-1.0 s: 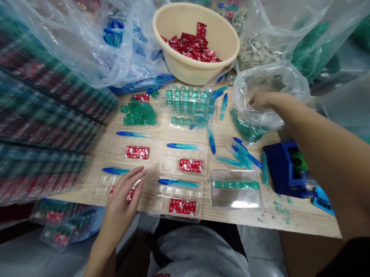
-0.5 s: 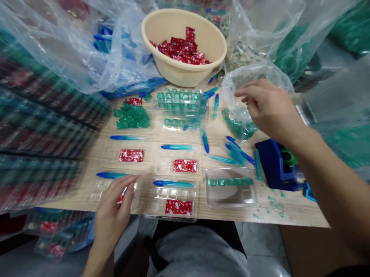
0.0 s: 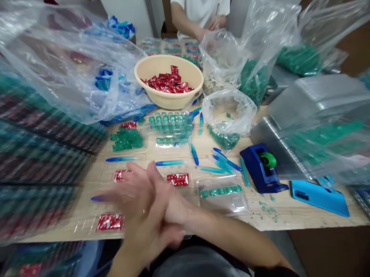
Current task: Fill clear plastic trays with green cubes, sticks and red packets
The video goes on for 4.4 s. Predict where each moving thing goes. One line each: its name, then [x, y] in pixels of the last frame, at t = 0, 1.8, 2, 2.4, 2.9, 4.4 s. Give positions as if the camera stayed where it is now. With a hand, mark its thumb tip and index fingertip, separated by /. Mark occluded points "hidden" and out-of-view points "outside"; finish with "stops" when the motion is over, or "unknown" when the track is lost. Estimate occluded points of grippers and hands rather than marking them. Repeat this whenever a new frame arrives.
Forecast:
small stack of green and beige tabs: hidden [195, 118] [164, 172] [168, 177] [167, 181] [165, 198]
left hand: [165, 195]/[160, 167] [132, 186]/[138, 177] [163, 181]/[160, 175] [165, 189]/[160, 183] [157, 189]/[155, 189] [158, 198]/[163, 191]
right hand: [142, 165]/[133, 153] [191, 103]/[194, 104] [160, 175]/[168, 168] [167, 179]/[171, 173] [169, 184]/[173, 178] [173, 208]/[165, 213]

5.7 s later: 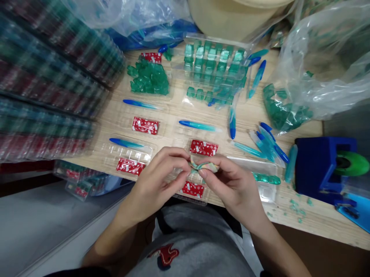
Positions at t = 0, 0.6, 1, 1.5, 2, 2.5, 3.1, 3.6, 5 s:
small stack of green and beige tabs: hidden hidden [167, 146] [180, 144] [179, 143] stops
small stack of green and beige tabs: [202, 165] [207, 168] [229, 161] [221, 162] [208, 165] [202, 167] [200, 173] [192, 174] [144, 146]
left hand: [184, 171]/[190, 172] [188, 175]/[195, 174] [164, 147]/[164, 144] [178, 142]/[182, 145] [185, 145]/[189, 144] [195, 171]/[200, 167] [194, 169]/[200, 165] [183, 173]/[184, 165] [134, 143]/[138, 129]
right hand: [200, 171]/[192, 166] [203, 173]/[199, 171] [224, 159]/[220, 158] [217, 160]/[215, 158] [208, 165]/[208, 152] [199, 172]/[201, 155] [204, 174]/[197, 150] [194, 181]/[196, 151] unknown

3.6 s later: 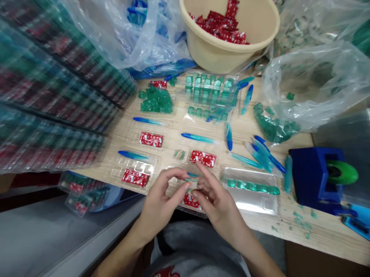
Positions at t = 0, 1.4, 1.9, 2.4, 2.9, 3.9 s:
small stack of green and beige tabs: [192, 182] [150, 154] [151, 154] [122, 173] [149, 185] [152, 206]
left hand: [184, 180]/[185, 172] [144, 152]/[146, 141] [142, 153]/[146, 141] [114, 172]/[119, 159] [145, 184]/[140, 167] [144, 203]/[143, 184]

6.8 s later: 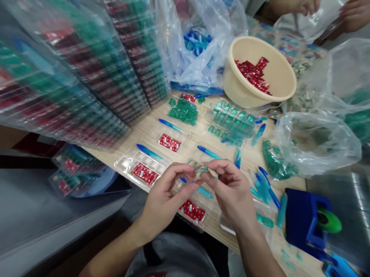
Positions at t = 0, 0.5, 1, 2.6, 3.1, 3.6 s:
small stack of green and beige tabs: [203, 171] [191, 185] [185, 190] [151, 131] [150, 132] [148, 132]
left hand: [194, 179]/[194, 171] [178, 188]/[181, 186] [171, 194]/[176, 195] [147, 131]/[147, 129] [147, 132]/[150, 130] [137, 135]/[144, 131]
right hand: [203, 173]/[207, 167] [195, 186]/[191, 180] [186, 190]/[178, 186] unknown

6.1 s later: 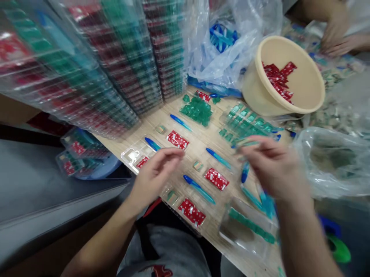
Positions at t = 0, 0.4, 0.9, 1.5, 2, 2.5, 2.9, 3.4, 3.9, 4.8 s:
small stack of green and beige tabs: hidden [196, 175] [194, 181] [191, 188] [193, 187] [190, 183] [187, 186] [188, 191] [183, 191] [132, 151]
left hand: [175, 159]/[179, 153] [183, 184]/[185, 183] [179, 181]/[181, 180] [182, 193]/[186, 190] [179, 192]/[183, 190] [177, 192]/[181, 189] [177, 194]/[178, 190] [179, 197]/[183, 192] [173, 192]/[176, 189] [125, 153]/[128, 148]

